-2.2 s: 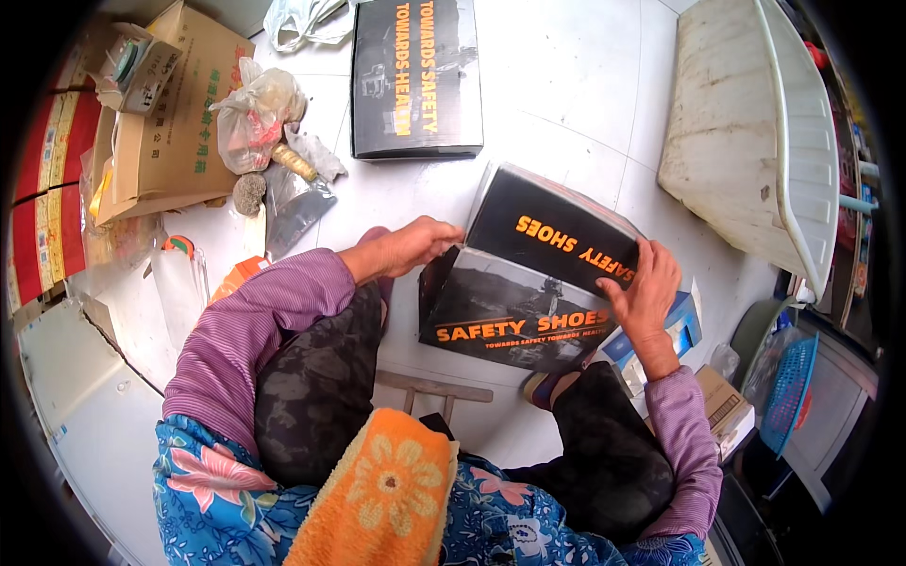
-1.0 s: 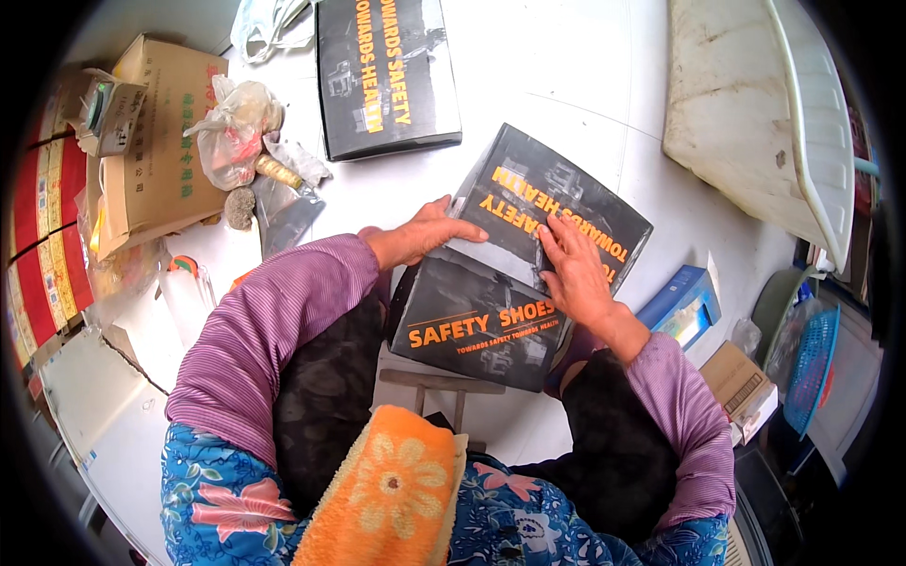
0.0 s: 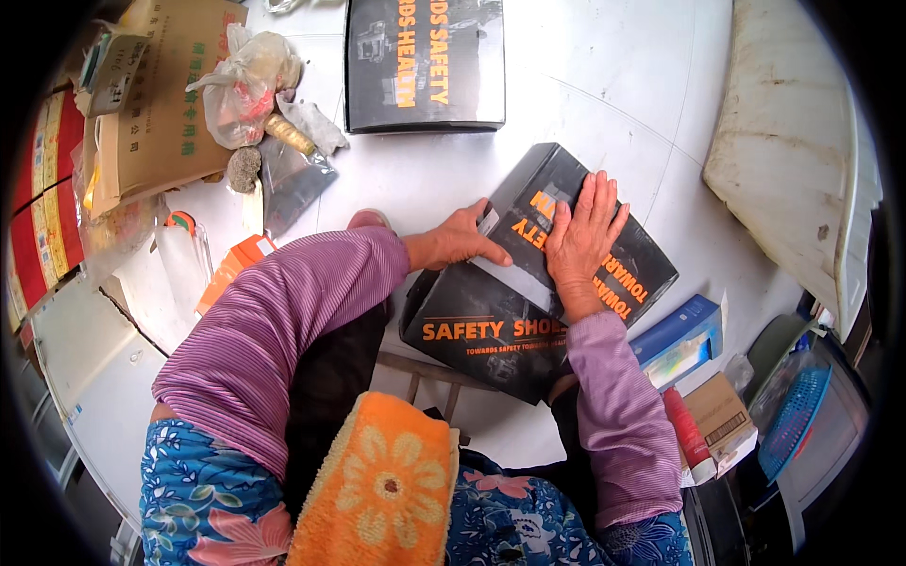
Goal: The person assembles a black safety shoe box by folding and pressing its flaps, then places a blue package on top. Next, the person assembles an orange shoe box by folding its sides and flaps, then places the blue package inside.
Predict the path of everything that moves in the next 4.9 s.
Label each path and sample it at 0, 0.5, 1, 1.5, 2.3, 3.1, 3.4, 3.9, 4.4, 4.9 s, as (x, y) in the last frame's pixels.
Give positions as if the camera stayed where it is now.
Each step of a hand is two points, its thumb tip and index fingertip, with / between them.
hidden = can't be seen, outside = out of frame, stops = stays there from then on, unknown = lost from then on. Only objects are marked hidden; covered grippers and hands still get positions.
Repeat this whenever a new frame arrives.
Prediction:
black safety shoe box: (531, 280) (543, 265) (572, 260) (577, 255) (574, 251) (567, 239) (568, 237) (572, 238) (559, 241) (569, 238)
left hand: (507, 263)/(491, 213) (536, 246)/(488, 200) (581, 179)/(560, 137) (561, 172)/(552, 131) (556, 163)/(548, 123) (552, 143)/(554, 105) (556, 143)/(555, 104) (607, 132)/(590, 86) unknown
right hand: (562, 208)/(591, 179) (572, 180)/(596, 152) (583, 143)/(595, 119) (627, 234)/(651, 214) (623, 227)/(640, 204) (615, 218)/(636, 192) stops

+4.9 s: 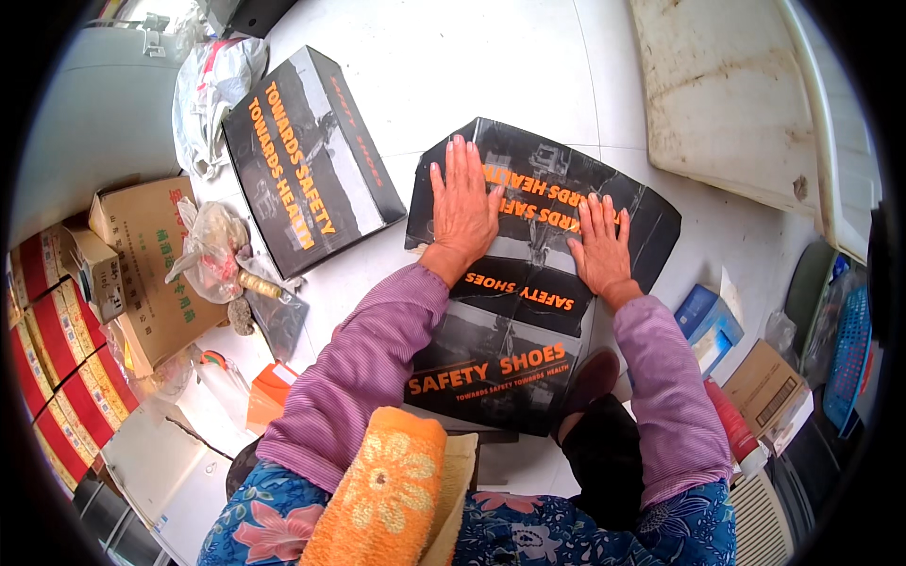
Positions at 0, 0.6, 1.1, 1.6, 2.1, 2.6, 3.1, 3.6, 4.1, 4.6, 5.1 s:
black safety shoe box: (520, 290) (518, 287) (516, 256) (520, 260) (517, 266) (517, 266) (517, 266) (515, 253) (517, 242) (519, 242) (514, 253)
left hand: (499, 189)/(472, 147) (501, 187)/(478, 144) (503, 149)/(485, 104) (451, 268)/(465, 204) (468, 423)/(503, 378) outside/(493, 565) (460, 514)/(468, 484) (381, 553)/(354, 537) outside/(418, 547) outside (438, 381)/(427, 343)
right hand: (572, 240)/(584, 203) (573, 246)/(586, 207) (573, 218)/(589, 179) (562, 214)/(582, 175) (558, 489)/(575, 459) (586, 516)/(596, 515) (599, 473)/(611, 463) (482, 375)/(516, 347) (470, 348)/(491, 322) (470, 350)/(491, 325) (489, 356)/(512, 333)

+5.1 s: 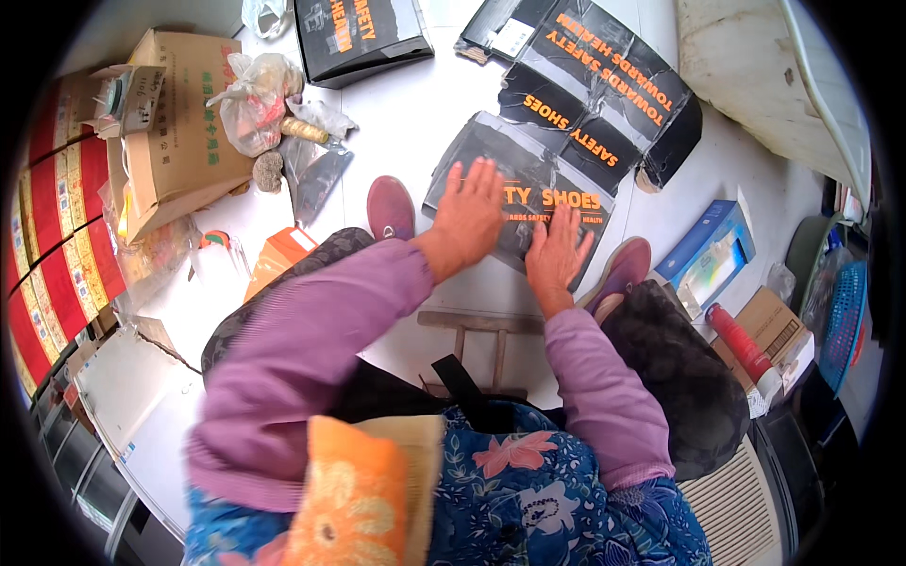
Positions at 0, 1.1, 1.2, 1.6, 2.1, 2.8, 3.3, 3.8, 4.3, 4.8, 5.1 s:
black safety shoe box: (569, 132) (566, 141) (565, 141) (564, 141) (562, 133) (564, 137) (562, 144) (565, 137) (555, 130) stops
left hand: (502, 219)/(496, 178) (501, 204)/(490, 173) (503, 207)/(493, 176) (502, 207)/(492, 175) (476, 174)/(457, 141) (461, 169)/(443, 143) (455, 167)/(443, 144) (481, 206)/(463, 171) (483, 199)/(465, 166) (499, 195)/(470, 146) (499, 202)/(471, 147)
right hand: (537, 224)/(560, 205) (547, 233)/(564, 215) (545, 232)/(564, 212) (537, 240)/(561, 215) (538, 239)/(556, 215) (555, 238)/(569, 215) (551, 237)/(570, 212) (556, 226)/(577, 203) (612, 129)/(644, 115) unknown

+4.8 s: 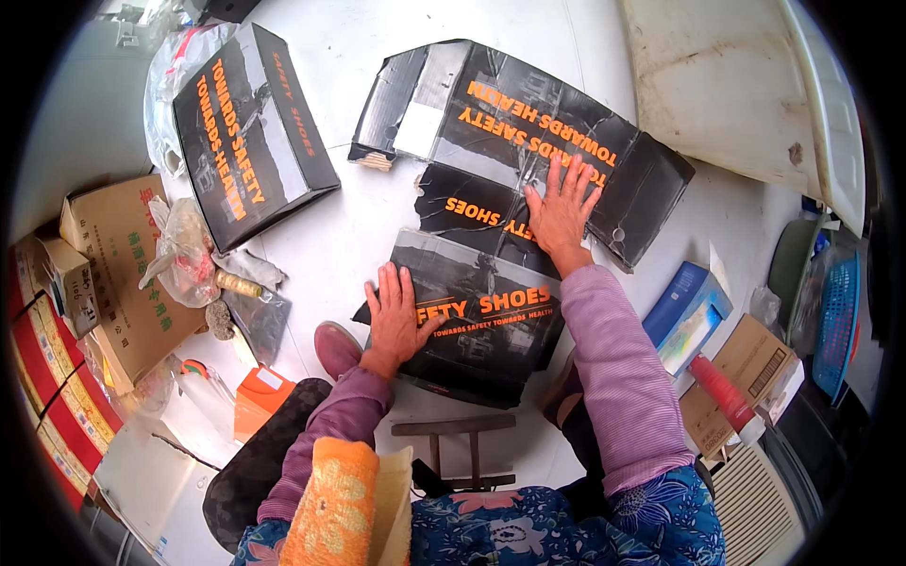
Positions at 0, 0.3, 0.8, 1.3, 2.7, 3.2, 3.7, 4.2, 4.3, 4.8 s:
black safety shoe box: (488, 219) (497, 223) (498, 226) (498, 225) (507, 229) (545, 349) hidden outside outside (620, 510)
left hand: (441, 316)/(401, 270) (443, 319)/(404, 266) (439, 318)/(398, 267) (442, 318)/(401, 267) (393, 316)/(371, 258) (410, 437)/(331, 332) (203, 483)/(141, 350) (270, 533)/(140, 416) (297, 536)/(134, 437) (303, 523)/(286, 464)

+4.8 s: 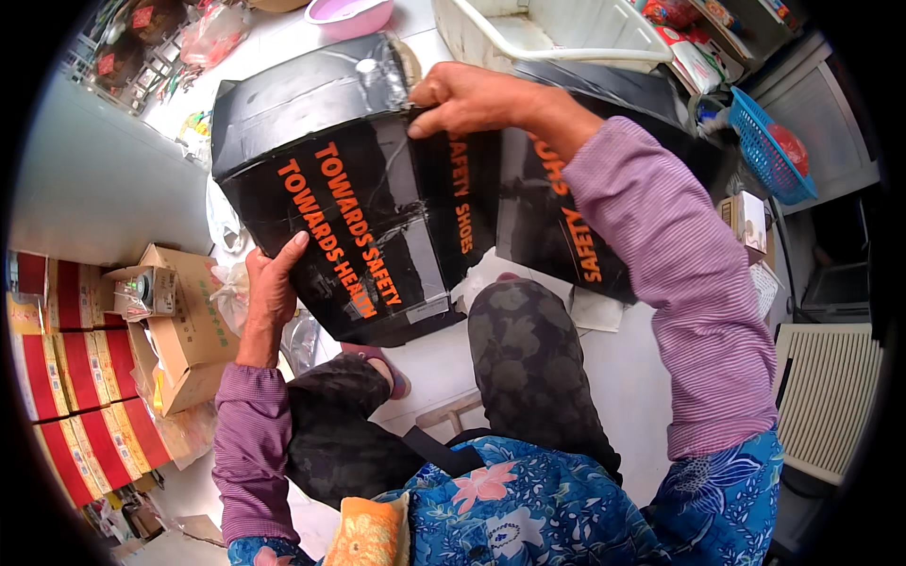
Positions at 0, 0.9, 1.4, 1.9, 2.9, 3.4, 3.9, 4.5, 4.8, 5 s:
black safety shoe box: (453, 198) (406, 254) (398, 261) (372, 349) (412, 311) (433, 300) (512, 245) (490, 259) (497, 259) (500, 263)
flattened blue and white package: hidden (608, 239) (623, 209) (393, 255) (402, 265) (402, 265) (402, 265) (402, 265) (533, 224) (529, 218)
left hand: (306, 237)/(307, 223) (328, 280)/(332, 282) (339, 282)/(342, 283) (322, 301)/(327, 304) (337, 314)/(330, 315) (335, 315)/(327, 307) (425, 244)/(421, 236) (436, 224)/(431, 222) (430, 237)/(420, 237) (432, 262)/(420, 258)
right hand: (419, 128)/(442, 114) (579, 258)/(618, 245) (612, 270)/(619, 244) (448, 263)/(419, 255) (500, 197)/(532, 198) (525, 216)/(540, 220) (650, 253)/(660, 255) (533, 257)/(540, 214) (491, 279)/(486, 239) (494, 280)/(489, 240)

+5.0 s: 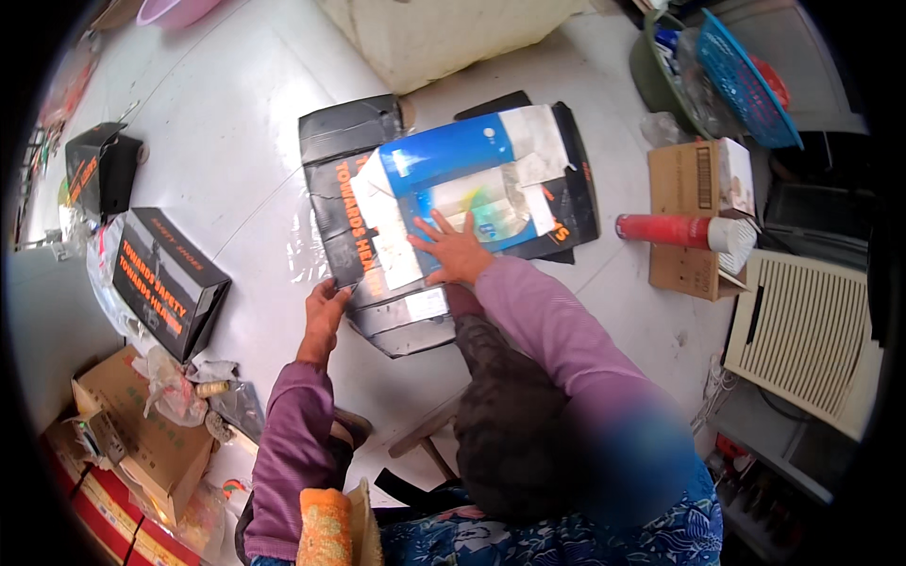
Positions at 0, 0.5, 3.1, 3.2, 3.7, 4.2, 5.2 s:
black safety shoe box: (432, 262) (469, 254) (469, 254) (469, 254) (466, 240) (455, 240) (505, 297)
left hand: (349, 290)/(334, 281) (324, 421)/(313, 382) (314, 443)/(293, 412) (317, 443)/(297, 413) (324, 447)/(304, 419) (331, 451)/(313, 424) (335, 476)/(313, 446)
right hand: (430, 287)/(412, 237) (535, 294)/(550, 266) (679, 304)/(690, 296) (647, 289)/(654, 280) (549, 233)/(549, 241) (532, 230)/(532, 235) (542, 289)/(530, 289)

